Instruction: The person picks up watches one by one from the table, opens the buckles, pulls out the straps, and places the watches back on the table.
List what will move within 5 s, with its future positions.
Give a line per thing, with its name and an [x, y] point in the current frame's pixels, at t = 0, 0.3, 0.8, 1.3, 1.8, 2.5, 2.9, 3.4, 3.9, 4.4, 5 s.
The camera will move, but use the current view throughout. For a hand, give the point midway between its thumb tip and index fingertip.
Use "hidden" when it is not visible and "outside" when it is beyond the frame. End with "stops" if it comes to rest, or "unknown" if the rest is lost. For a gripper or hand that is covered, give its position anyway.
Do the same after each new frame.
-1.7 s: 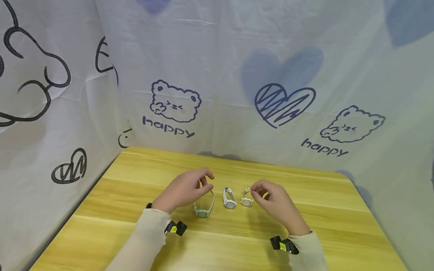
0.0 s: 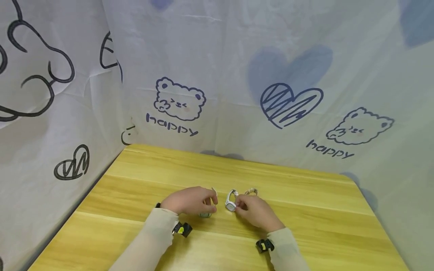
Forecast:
left hand: [215, 204] [216, 201] [220, 185] [223, 186] [228, 186] [231, 192] [230, 193] [229, 192] [231, 196] [228, 194] [229, 197]
right hand: [233, 204] [235, 203] [237, 199] [231, 203] [235, 183] [233, 193] [232, 194] [235, 194] [232, 197] [233, 196] [230, 199]

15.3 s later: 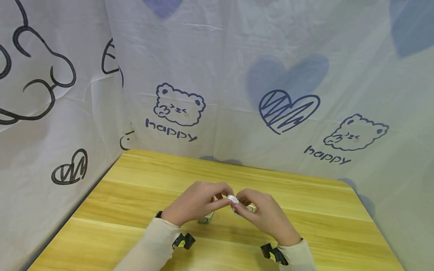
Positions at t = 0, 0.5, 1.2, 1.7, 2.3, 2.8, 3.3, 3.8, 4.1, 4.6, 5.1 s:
white wristwatch: [234, 202] [234, 202] [231, 213] [238, 215] [235, 213] [233, 207] [234, 215] [233, 217] [233, 217] [234, 216] [234, 210]
left hand: [231, 197] [230, 195] [233, 189] [232, 188] [233, 196] [232, 197] [234, 204] [234, 206] [235, 206] [233, 202] [233, 196]

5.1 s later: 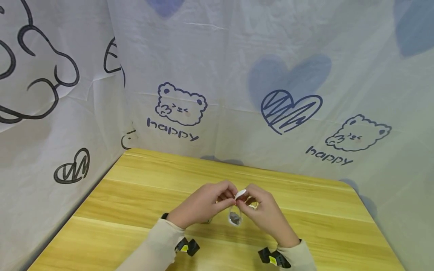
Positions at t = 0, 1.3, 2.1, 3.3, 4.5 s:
left hand: [234, 196] [234, 191] [234, 197] [236, 193] [228, 182]
right hand: [234, 197] [232, 195] [236, 192] [236, 191] [239, 185]

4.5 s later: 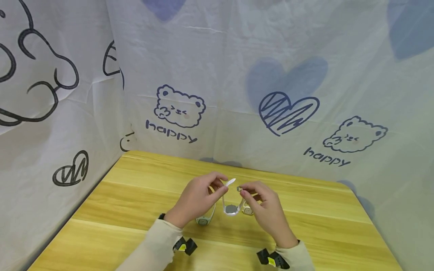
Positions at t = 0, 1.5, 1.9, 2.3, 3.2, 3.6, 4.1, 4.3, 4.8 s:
white wristwatch: [231, 205] [226, 219] stops
left hand: [226, 183] [223, 199] [222, 194] [216, 182] [223, 191] [229, 202] stops
right hand: [237, 187] [226, 201] [227, 198] [246, 192] [256, 196] [254, 200] [251, 207] stops

